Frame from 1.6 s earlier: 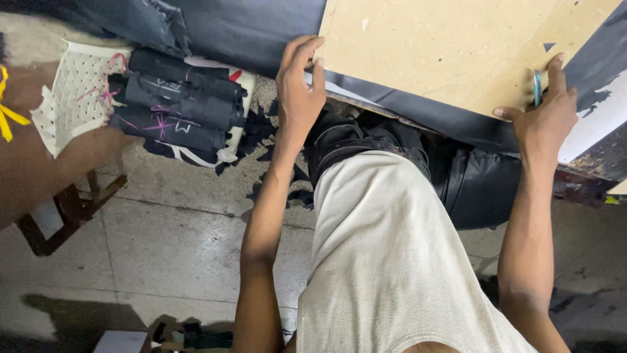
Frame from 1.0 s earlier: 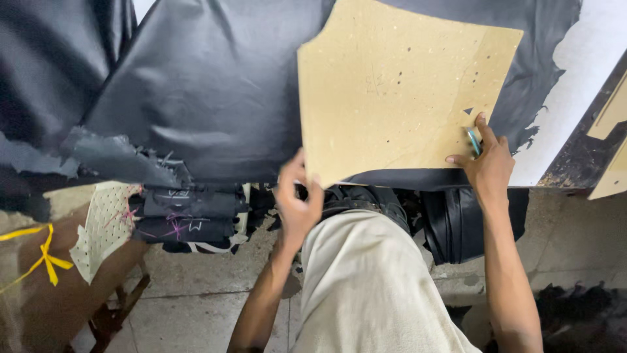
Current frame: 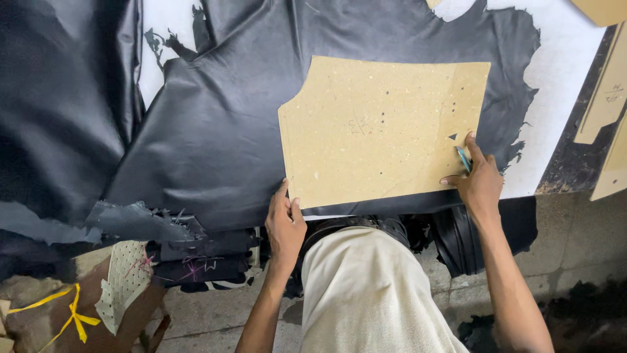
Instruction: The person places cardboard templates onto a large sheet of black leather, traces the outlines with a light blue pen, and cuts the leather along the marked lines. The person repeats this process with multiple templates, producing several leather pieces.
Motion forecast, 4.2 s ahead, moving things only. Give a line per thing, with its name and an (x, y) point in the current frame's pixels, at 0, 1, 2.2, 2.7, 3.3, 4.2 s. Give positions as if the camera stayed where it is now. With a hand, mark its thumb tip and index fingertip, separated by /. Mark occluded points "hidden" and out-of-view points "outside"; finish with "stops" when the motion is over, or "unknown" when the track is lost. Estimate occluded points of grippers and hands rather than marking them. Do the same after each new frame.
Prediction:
tan cardboard template: (382, 130) (430, 157) (390, 166) (364, 160) (400, 132) (483, 183)
light blue pen-like cutter: (463, 159) hidden (323, 164) (308, 164) (415, 155) hidden
large black leather hide: (260, 123) (260, 123) (240, 183) (246, 191) (214, 177) (214, 177)
left hand: (297, 200)/(285, 180) (426, 256)/(429, 242) (309, 211)/(313, 215) (307, 213)/(308, 228) (308, 227)/(300, 216) (427, 275)/(444, 278)
right hand: (442, 185)/(472, 136) (438, 168)/(452, 143) (307, 179)/(320, 168) (280, 185)/(309, 159) (398, 158)/(411, 147) (446, 167)/(487, 128)

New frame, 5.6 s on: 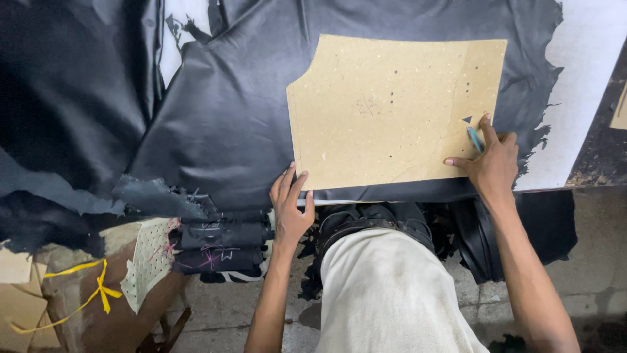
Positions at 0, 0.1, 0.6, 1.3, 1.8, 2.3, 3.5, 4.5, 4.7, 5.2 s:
tan cardboard template: (394, 111) (394, 110) (448, 124) (387, 120) (362, 123) stops
light blue pen-like cutter: (475, 140) (475, 140) (470, 138) (462, 135) (294, 170) (252, 140) (240, 89) (293, 35) (391, 51) (524, 55)
left hand: (309, 194)/(306, 175) (308, 194)/(305, 175) (473, 221)/(477, 211) (269, 174)/(269, 163) (312, 146)/(289, 123) (286, 149)/(277, 119) (299, 140)/(277, 121) (311, 139)/(289, 115) (325, 144)/(302, 118) (375, 147)/(347, 116)
right hand: (446, 165)/(488, 120) (445, 166)/(487, 120) (444, 159)/(468, 120) (444, 161)/(477, 122) (320, 171)/(293, 163) (269, 151)/(271, 122) (263, 85)/(241, 82) (308, 36)/(304, 35) (407, 57)/(394, 45) (545, 62)/(537, 56)

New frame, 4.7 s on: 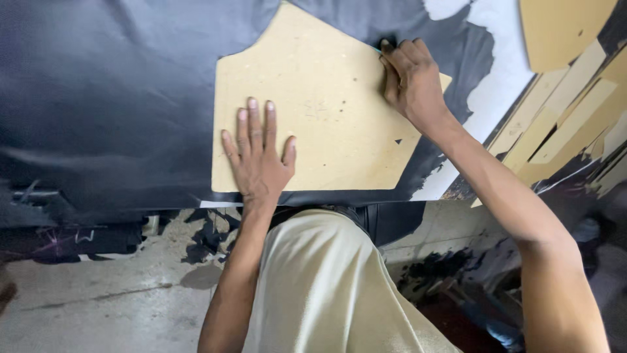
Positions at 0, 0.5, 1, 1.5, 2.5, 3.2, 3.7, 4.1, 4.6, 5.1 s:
tan cardboard template: (318, 113) (318, 113) (318, 113) (318, 113) (318, 113) (318, 113) (318, 113) (358, 119) (322, 303) hidden
light blue pen-like cutter: (379, 52) (472, 78) (451, 143) (434, 197) (355, 211) (360, 197) (477, 200) (450, 189) (460, 186) (471, 182)
glossy black leather panel: hidden hidden hidden hidden hidden hidden hidden hidden (445, 247) (420, 171)
left hand: (291, 136)/(269, 103) (344, 146)/(323, 113) (416, 186)/(422, 133) (407, 182)/(423, 133) (320, 154)/(315, 121) (288, 143)/(316, 94) (306, 191)/(297, 142) (286, 174)/(267, 171) outside outside
right hand: (393, 63)/(385, 47) (484, 88)/(481, 82) unknown

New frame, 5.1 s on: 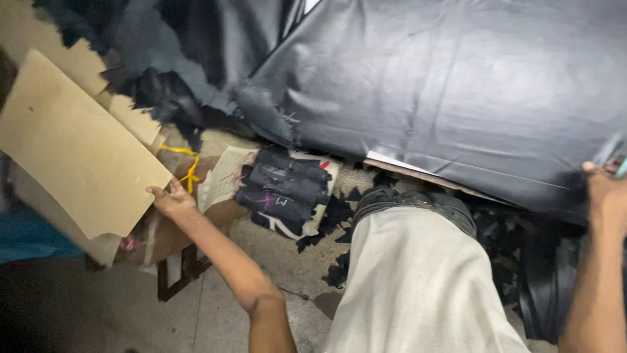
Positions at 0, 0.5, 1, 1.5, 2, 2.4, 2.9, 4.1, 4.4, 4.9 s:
tan cardboard template: (78, 152) (159, 144) stops
light blue pen-like cutter: outside outside (614, 166) (619, 168) outside outside outside outside outside outside
glossy black leather panel: (520, 111) (525, 89) (521, 94) (522, 103) (521, 123) (521, 149) (553, 142) (598, 141) (594, 136) (596, 129)
matte dark grey leather panel: hidden hidden hidden hidden hidden outside outside (483, 119) (477, 117) (518, 110)
left hand: (144, 185)/(149, 177) (393, 114)/(385, 101) (397, 112)/(391, 111) (395, 106)/(391, 109) (452, 14)/(459, 5) outside outside (512, 106)/(512, 84) (493, 119)/(488, 105) (533, 149)/(526, 150)

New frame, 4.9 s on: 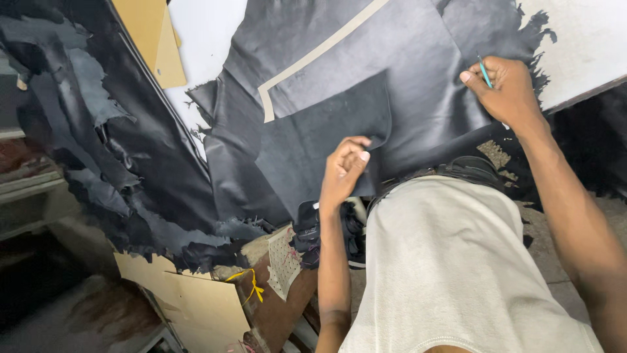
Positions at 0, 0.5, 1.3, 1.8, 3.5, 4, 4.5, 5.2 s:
light blue pen-like cutter: (485, 74) (477, 74) (480, 70) (460, 73) hidden outside (428, 30) (374, 119)
large black leather hide: (237, 137) (237, 137) (237, 137) (237, 137) (237, 137) (195, 160) (220, 167) (207, 181)
glossy black leather panel: (407, 78) (429, 49) hidden hidden hidden hidden hidden hidden
matte dark grey leather panel: (323, 142) (367, 120) (363, 105) (345, 105) hidden hidden hidden hidden
left hand: (362, 153)/(360, 156) (368, 176)/(349, 152) (332, 156)/(313, 136) (294, 178)/(281, 160) (304, 189)/(299, 184) (310, 190)/(304, 197) (292, 177)/(287, 185) (281, 169)/(276, 174)
right hand: (464, 78)/(469, 77) (457, 79)/(462, 83) (450, 77)/(472, 80) (434, 82)/(446, 77) unknown

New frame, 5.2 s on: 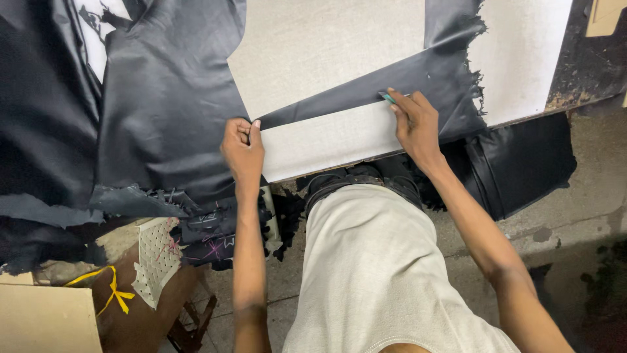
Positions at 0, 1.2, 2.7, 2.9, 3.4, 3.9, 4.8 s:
light blue pen-like cutter: (389, 98) (412, 69) (328, 131) (361, 105) (333, 95) (328, 94) (319, 92)
rectangular black leather strip: hidden (362, 88) (359, 83) (359, 83) (334, 100) hidden hidden
narrow black leather scrap: hidden hidden (297, 103) (313, 105) (334, 150) (300, 153) (272, 157)
left hand: (257, 124)/(250, 128) (289, 98)/(284, 107) (298, 92)/(289, 101) (304, 104)/(299, 106) (324, 146)/(328, 142) (334, 151)/(345, 143) (311, 179)/(320, 171)
right hand: (395, 106)/(391, 89) (424, 85)/(411, 66) (331, 136)/(331, 128) (361, 111)/(361, 107) (333, 106)/(343, 93) unknown

